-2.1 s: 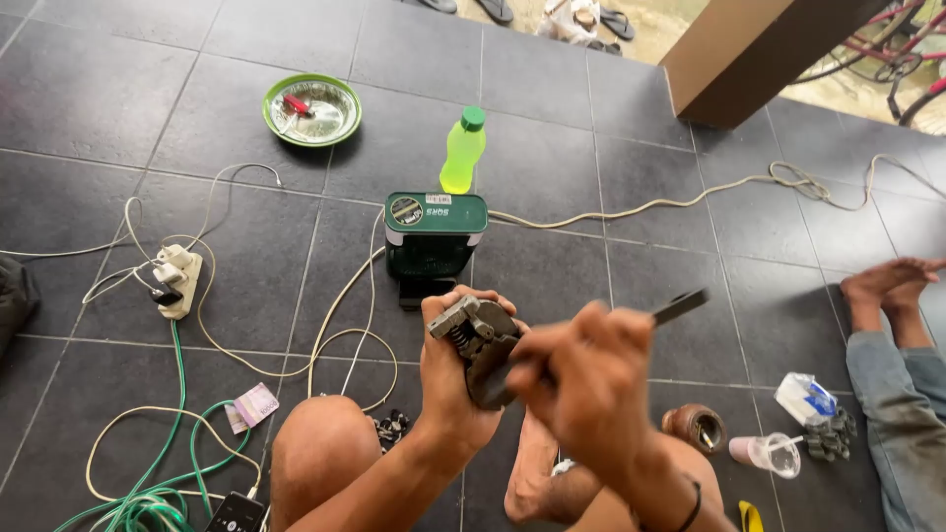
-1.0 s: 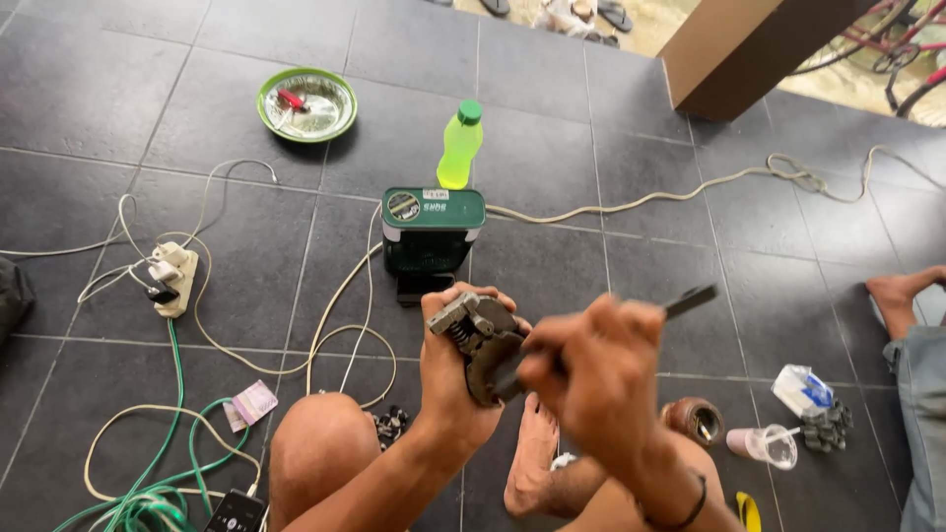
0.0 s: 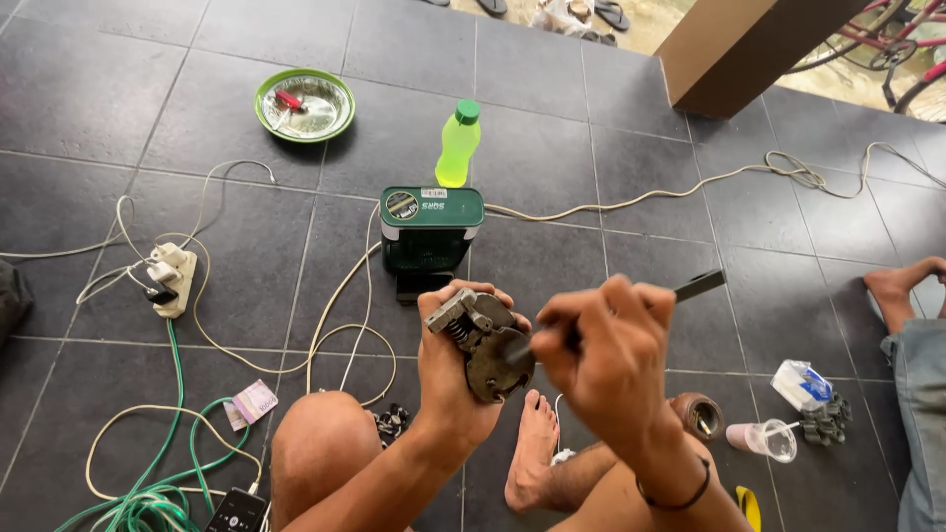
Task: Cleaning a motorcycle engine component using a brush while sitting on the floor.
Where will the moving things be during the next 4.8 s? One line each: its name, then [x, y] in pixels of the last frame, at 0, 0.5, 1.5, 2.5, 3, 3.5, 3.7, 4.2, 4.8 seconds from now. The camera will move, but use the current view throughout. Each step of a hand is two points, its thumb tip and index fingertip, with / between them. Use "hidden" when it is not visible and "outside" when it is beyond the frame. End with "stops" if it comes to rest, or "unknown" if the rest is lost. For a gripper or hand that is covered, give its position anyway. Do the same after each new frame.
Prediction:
dark gray toothbrush: [686, 291] [676, 295] [653, 302] [677, 282] [643, 308] [650, 305] [684, 286] [662, 302] [667, 298]
right hand: [542, 315]/[547, 323] [537, 327]/[534, 330] [513, 339]/[517, 343] [541, 307]/[542, 310] [494, 350]/[505, 346] [506, 346]/[510, 343] [557, 303]/[549, 309] [526, 336]/[525, 339] [519, 340]/[530, 337]

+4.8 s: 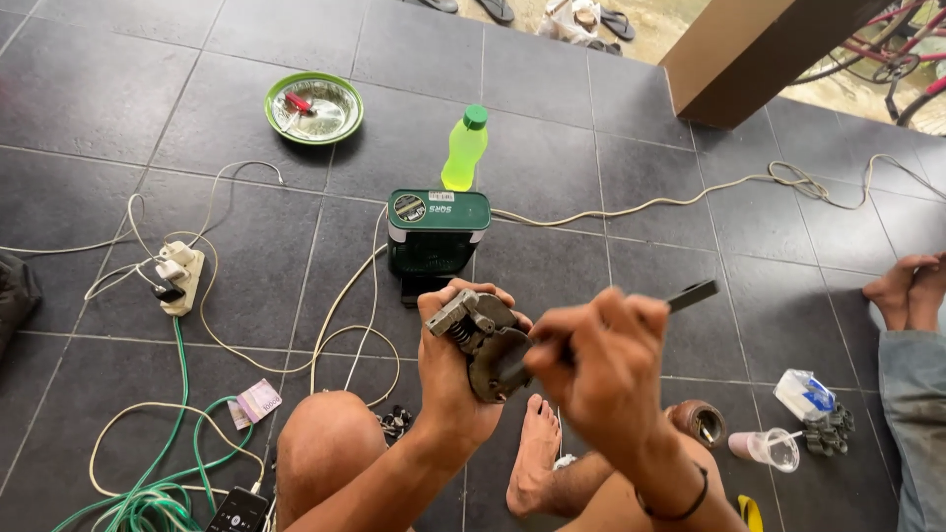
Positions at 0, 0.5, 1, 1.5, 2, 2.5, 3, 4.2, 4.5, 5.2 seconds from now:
metal engine component with spring: [482, 341] [479, 334] [476, 338] [479, 343] [478, 338] [481, 340] [480, 341] [489, 347] [502, 339] [417, 369]
dark gray toothbrush: [678, 301] [653, 321] [670, 312] [690, 298] [652, 325] [678, 306] [688, 297] [681, 305] [680, 302] [593, 281]
left hand: [456, 293]/[487, 297] [455, 290]/[486, 298] [451, 290]/[479, 298] [452, 293]/[482, 299] [459, 294]/[484, 300] [457, 292]/[485, 295] [455, 292]/[482, 296] [461, 297]/[491, 305] [468, 297]/[499, 299] [383, 321]/[405, 320]
right hand: [531, 340]/[541, 338] [511, 355]/[513, 362] [516, 350]/[525, 347] [545, 323]/[550, 329] [518, 355]/[512, 364] [539, 332]/[538, 336] [564, 314]/[552, 324] [540, 331]/[538, 332] [547, 324]/[542, 331] [468, 324]/[467, 333]

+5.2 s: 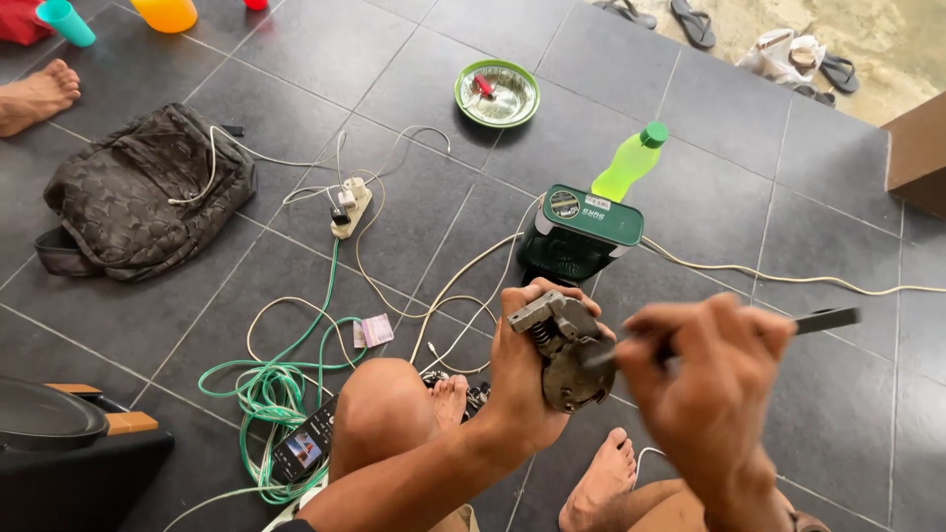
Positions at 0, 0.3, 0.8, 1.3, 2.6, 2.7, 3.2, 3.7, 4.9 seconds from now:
metal engine component with spring: [565, 349] [582, 343] [603, 350] [648, 354] [645, 357] [647, 364] [641, 357] [641, 351] [636, 363]
dark gray toothbrush: [807, 324] [820, 317] [859, 346] [902, 372] [875, 389] [927, 381] [873, 385] [858, 389] [916, 378]
left hand: [547, 294]/[569, 300] [553, 288]/[587, 297] [584, 296]/[609, 309] [631, 301]/[662, 316] [638, 310]/[662, 326] [631, 307]/[662, 327] [632, 309]/[659, 327] [633, 310]/[662, 330] [627, 309]/[653, 323]
right hand: [641, 323]/[636, 331] [672, 312]/[660, 324] [679, 331]/[680, 342] [711, 353]/[716, 363] [707, 365]/[703, 370] [736, 348]/[736, 354] [686, 367]/[688, 367] [678, 371]/[677, 372] [709, 350]/[712, 356]

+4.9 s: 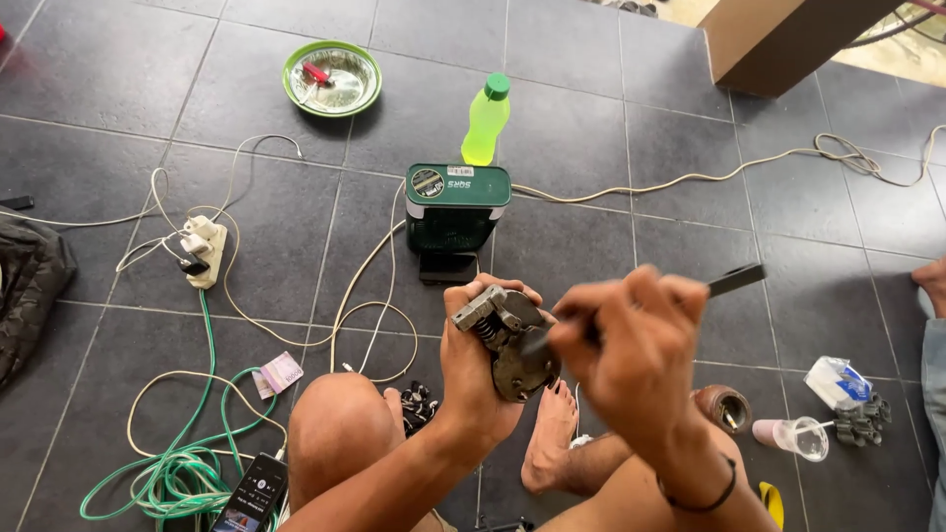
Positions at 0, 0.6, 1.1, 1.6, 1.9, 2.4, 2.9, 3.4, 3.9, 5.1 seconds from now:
metal engine component with spring: [506, 340] [503, 338] [496, 325] [497, 330] [492, 326] [502, 339] [499, 336] [484, 341] [524, 339] [622, 352]
dark gray toothbrush: [720, 285] [711, 282] [669, 307] [681, 307] [680, 316] [717, 295] [721, 290] [707, 305] [775, 362] [824, 403]
left hand: [484, 288]/[510, 295] [473, 285]/[509, 293] [475, 282]/[508, 296] [476, 283]/[503, 297] [474, 284]/[503, 292] [466, 282]/[502, 291] [466, 284]/[499, 288] [459, 290]/[486, 297] [513, 308]/[520, 311] [657, 335]/[617, 344]
right hand: [553, 314]/[559, 317] [565, 309]/[562, 313] [519, 345]/[519, 346] [524, 350]/[529, 344] [522, 346]/[527, 348] [564, 316]/[563, 323] [568, 303]/[569, 311] [546, 327]/[547, 328] [623, 354]/[626, 361] [690, 376]/[703, 364]

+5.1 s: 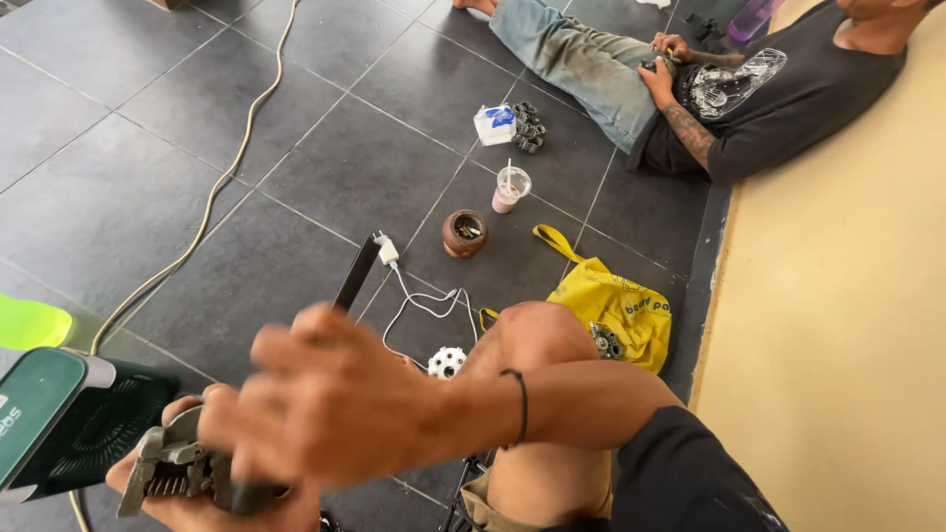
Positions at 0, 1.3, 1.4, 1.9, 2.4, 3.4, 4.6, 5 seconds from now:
metal engine component with spring: [189, 463] outside outside outside outside outside outside outside
dark gray toothbrush: [352, 285] [132, 377] [118, 417] [60, 438] [109, 403] [89, 433] [141, 363] [122, 454]
left hand: [218, 389]/[156, 484] outside outside outside outside outside outside outside
right hand: [227, 429]/[224, 406] outside outside outside [96, 513]/outside outside [105, 467]/[103, 493] outside

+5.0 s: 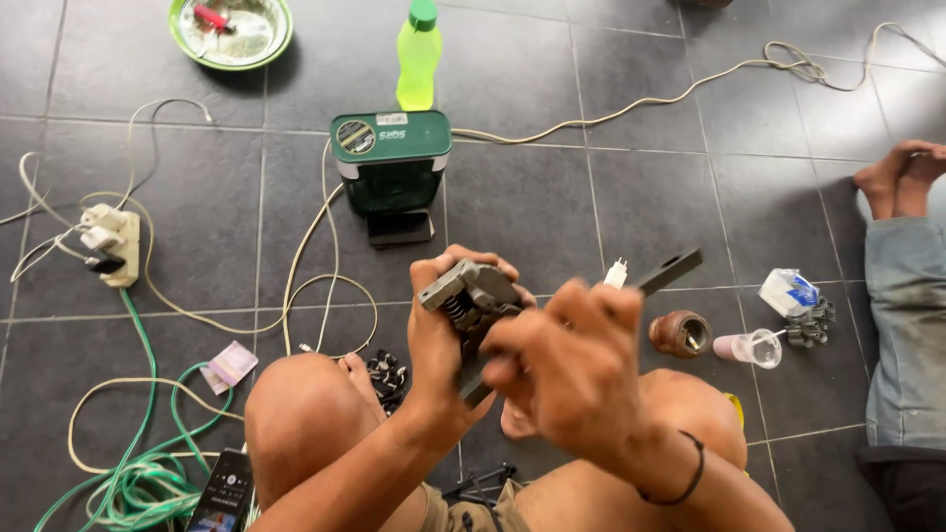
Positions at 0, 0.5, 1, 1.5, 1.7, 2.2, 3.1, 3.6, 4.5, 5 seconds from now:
metal engine component with spring: [475, 306] [473, 310] [492, 329] [489, 327] [472, 309] [469, 311] [506, 325] [498, 311] [500, 337] [498, 331]
dark gray toothbrush: [655, 279] [693, 263] [743, 255] [736, 261] [689, 278] [679, 290] [713, 256] [698, 274] [751, 272] [755, 266]
left hand: [454, 261]/[485, 272] [462, 265]/[486, 271] [466, 273]/[501, 282] [464, 274]/[489, 277] [461, 268]/[494, 281] [455, 275]/[498, 293] [483, 270]/[519, 286] [482, 265]/[514, 280] [482, 278]/[511, 292] [480, 271]/[505, 281]
right hand: [488, 355]/[492, 343] [531, 325]/[518, 317] [590, 277]/[579, 289] [573, 300]/[559, 298] [531, 326]/[530, 336] [525, 371]/[517, 348] [553, 306]/[547, 308] [521, 338]/[527, 333] [595, 298]/[587, 308] [618, 282]/[609, 294]

